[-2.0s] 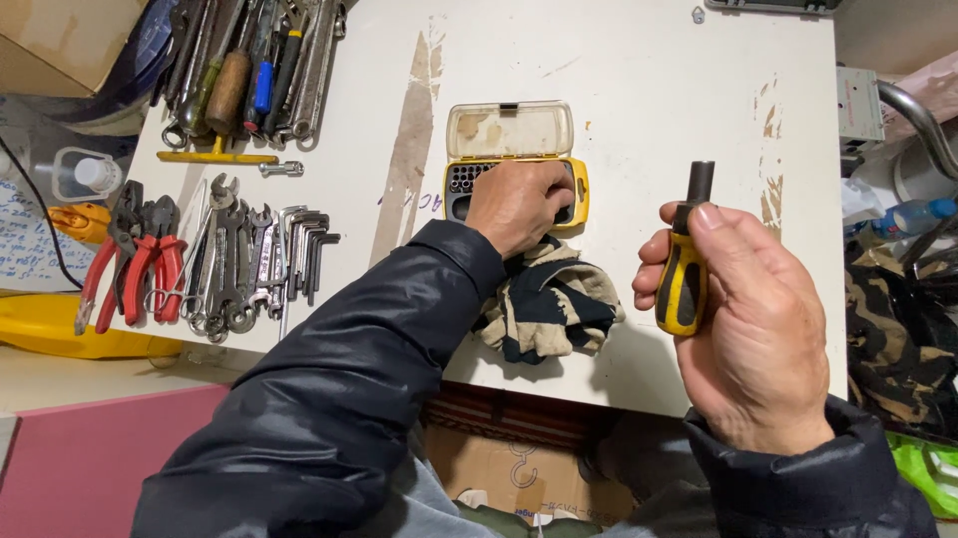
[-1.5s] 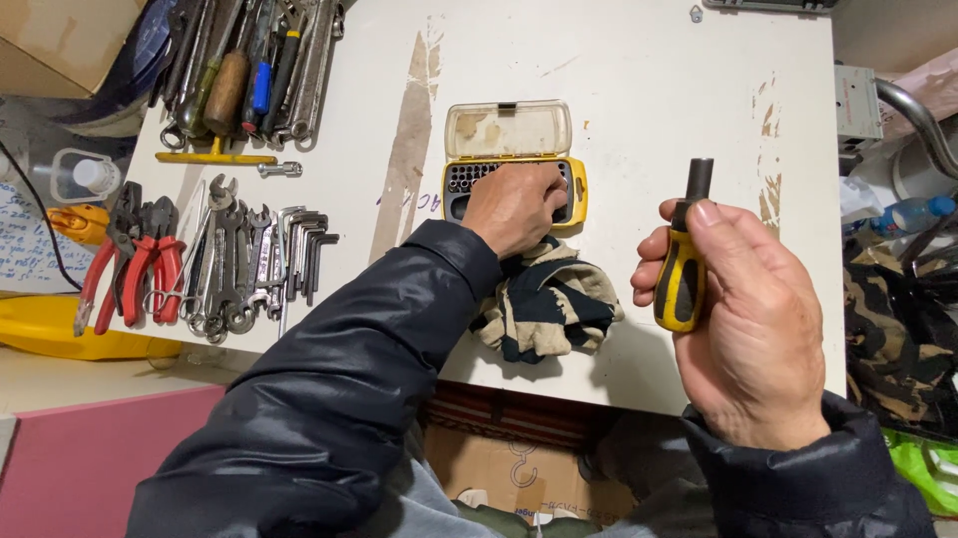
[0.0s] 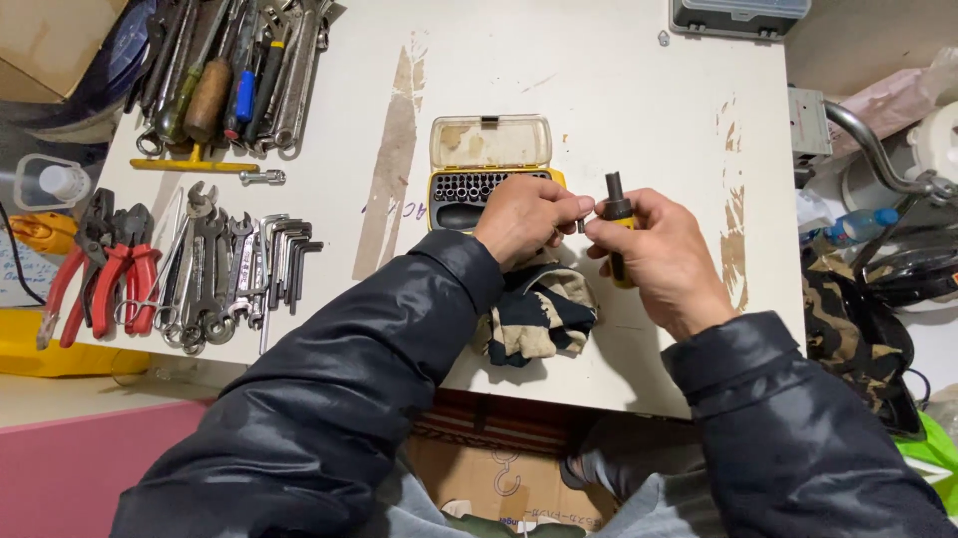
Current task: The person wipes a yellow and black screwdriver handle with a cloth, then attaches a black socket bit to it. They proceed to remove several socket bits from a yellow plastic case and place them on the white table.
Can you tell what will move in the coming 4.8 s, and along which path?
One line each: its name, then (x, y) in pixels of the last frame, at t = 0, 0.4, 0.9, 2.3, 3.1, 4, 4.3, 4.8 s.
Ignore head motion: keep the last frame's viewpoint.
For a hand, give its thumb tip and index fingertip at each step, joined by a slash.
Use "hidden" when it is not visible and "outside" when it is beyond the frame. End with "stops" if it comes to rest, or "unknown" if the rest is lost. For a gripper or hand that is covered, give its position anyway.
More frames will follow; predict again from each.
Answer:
yellow and black screwdriver handle: (620, 233) (626, 194) (625, 178) (622, 189) stops
small black socket adapter bit: (581, 224) (603, 196) hidden hidden hidden hidden hidden hidden
left hand: (589, 205)/(581, 210) (562, 181)/(556, 185) (496, 213)/(472, 172) (523, 248)/(508, 169) (524, 244)/(508, 169) (509, 243)/(492, 159) (512, 246)/(493, 167) (516, 242)/(497, 169)
right hand: (580, 226)/(598, 215) (600, 210)/(615, 189) (615, 194)/(636, 164) (538, 206)/(545, 193) (538, 186)/(542, 189) (540, 197)/(549, 180) (516, 198)/(523, 185) (513, 193)/(532, 183)

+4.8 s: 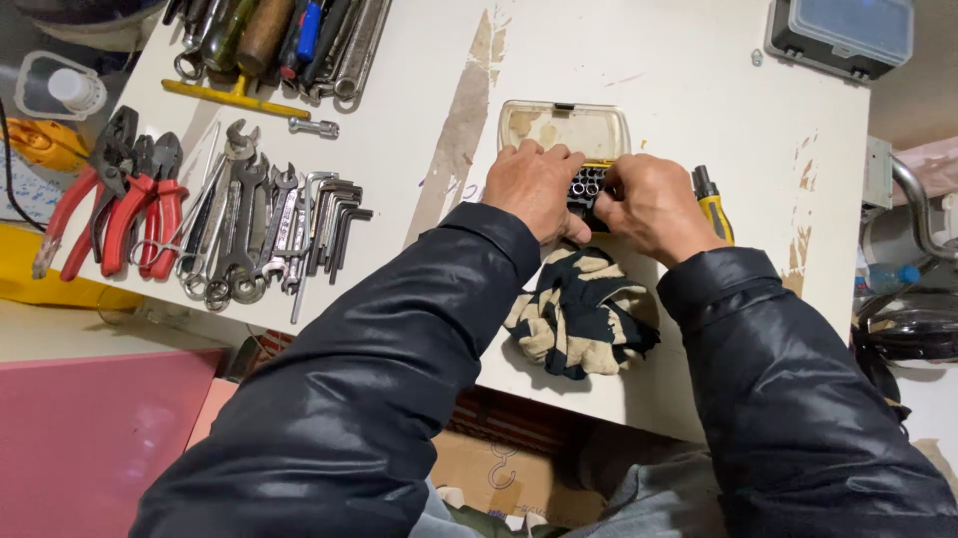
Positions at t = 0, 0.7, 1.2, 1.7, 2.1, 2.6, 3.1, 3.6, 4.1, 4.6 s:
chrome socket: (597, 193) (597, 193) (597, 193) (597, 193) (597, 193) hidden hidden hidden hidden (682, 176)
left hand: (588, 246)/(581, 165) (587, 246)/(589, 164) (584, 247)/(587, 169) (591, 247)/(583, 159) (591, 248)/(581, 162) (592, 247)/(580, 161) (591, 249)/(580, 160) (586, 243)/(580, 161) (576, 231)/(581, 158) (593, 243)/(580, 156)
right hand: (594, 194)/(614, 187) (596, 203)/(618, 190) (597, 204)/(616, 191) (670, 175)/(675, 163) (661, 175)/(659, 154) (603, 201)/(596, 184) (596, 202)/(603, 183) (596, 195)/(606, 185) (587, 188)/(604, 181) (682, 180)/(683, 169)

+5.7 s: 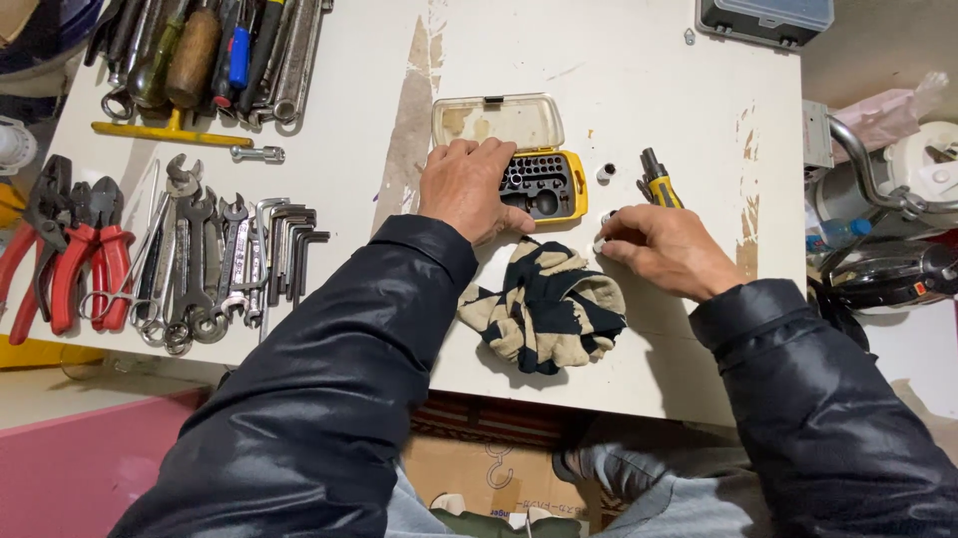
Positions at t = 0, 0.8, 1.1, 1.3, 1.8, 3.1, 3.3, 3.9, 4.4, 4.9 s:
chrome socket: (608, 220) (601, 169) (603, 157) (605, 148) stops
chrome socket: (602, 244) (592, 180) (592, 180) (599, 172) (615, 157) stops
chrome socket: (516, 178) (516, 178) (516, 178) (516, 178) (516, 178) hidden hidden (621, 173) stops
left hand: (534, 234)/(512, 150) (533, 233)/(511, 148) (534, 232)/(510, 148) (534, 233)/(509, 148) (538, 232)/(511, 147) (511, 238)/(495, 148) (515, 241)/(494, 148) (515, 242)/(493, 147) (514, 241)/(492, 146) (506, 242)/(484, 151)
right hand: (605, 249)/(599, 238) (602, 189)/(601, 178) (602, 171)/(602, 160) (604, 161)/(604, 151) (614, 164)/(619, 153) (517, 184)/(520, 176) (536, 155)/(539, 143) (623, 174)/(631, 170) (602, 162)/(614, 144) (503, 187)/(502, 169)

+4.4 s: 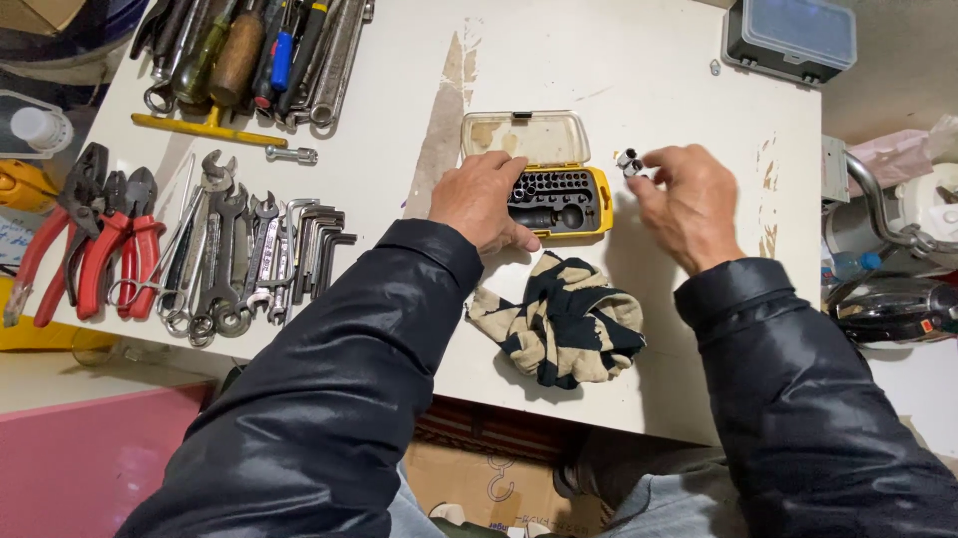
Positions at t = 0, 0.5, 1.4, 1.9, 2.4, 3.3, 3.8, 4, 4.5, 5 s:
small chrome socket: (518, 193) (518, 193) (657, 186) (654, 204) stops
small chrome socket: hidden hidden (519, 196) (519, 196) (519, 196) (519, 196) (566, 190) (587, 187) (642, 180) (660, 213)
left hand: (540, 254)/(524, 160) (531, 255)/(514, 164) (530, 257)/(514, 169) (530, 258)/(514, 168) (531, 256)/(513, 165) (516, 253)/(504, 165) (515, 255)/(505, 169) (511, 254)/(504, 167) (521, 258)/(505, 168) (522, 259)/(503, 169)
right hand: (632, 183)/(644, 166) (533, 201)/(534, 184) (655, 184)/(665, 178) (659, 201)/(665, 195) (654, 206)/(664, 195) (522, 204)/(527, 195) (517, 198)/(522, 190) (519, 197)/(527, 192) (639, 187)/(649, 179) (670, 219)/(677, 215)

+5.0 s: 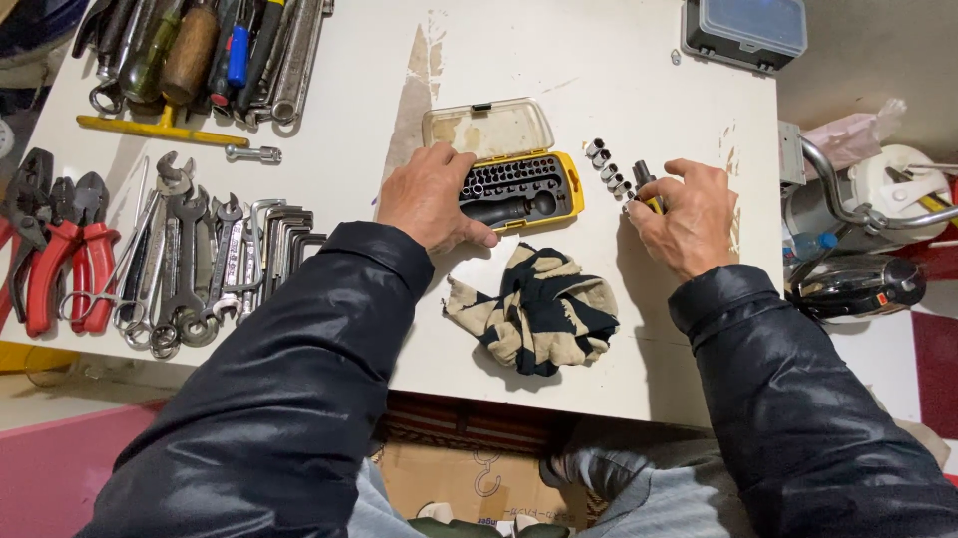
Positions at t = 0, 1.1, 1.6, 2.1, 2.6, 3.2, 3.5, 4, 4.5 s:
left hand: (495, 251)/(471, 161) (480, 256)/(459, 161) (473, 246)/(455, 172) (462, 226)/(458, 174) (465, 240)/(458, 173) (455, 224)/(458, 175) (463, 230)/(457, 173) (462, 221)/(457, 177) (468, 232)/(459, 172)
right hand: (638, 206)/(644, 202) (523, 204)/(527, 200) (480, 201)/(486, 188) stops

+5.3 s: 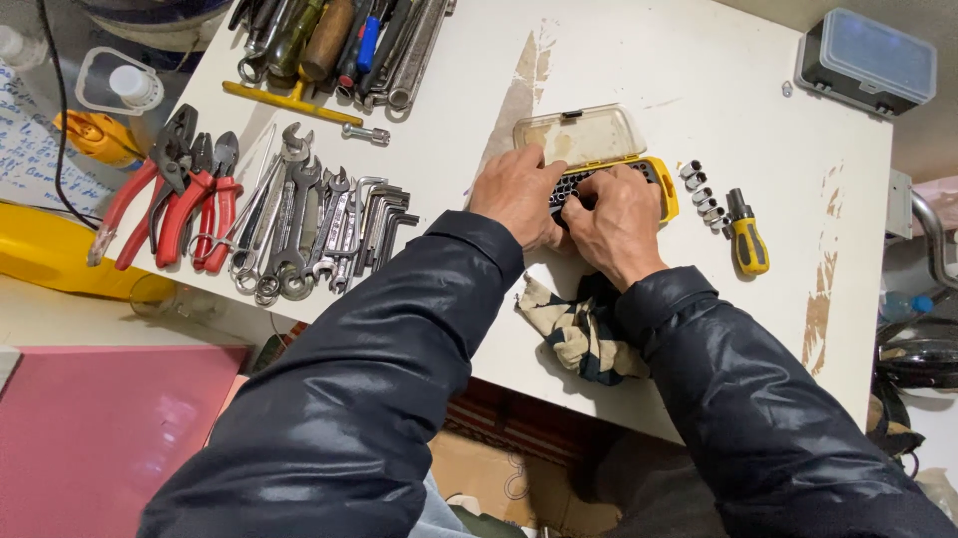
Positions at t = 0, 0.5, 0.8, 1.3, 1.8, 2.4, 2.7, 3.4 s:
small chrome socket: hidden hidden hidden hidden (692, 168) (732, 239) stops
left hand: (552, 223)/(562, 175) (550, 211)/(562, 178) (551, 212)/(564, 172) (557, 230)/(562, 171) (574, 261)/(567, 170) (578, 257)/(571, 166) (576, 259)/(570, 167) (567, 260)/(549, 180)
right hand: (573, 202)/(582, 197) (573, 198)/(581, 204) (573, 203)/(585, 198) (576, 199)/(585, 193) (695, 178)/(701, 172) (740, 245)/(740, 235) (740, 234)/(743, 227) (600, 214)/(601, 209)

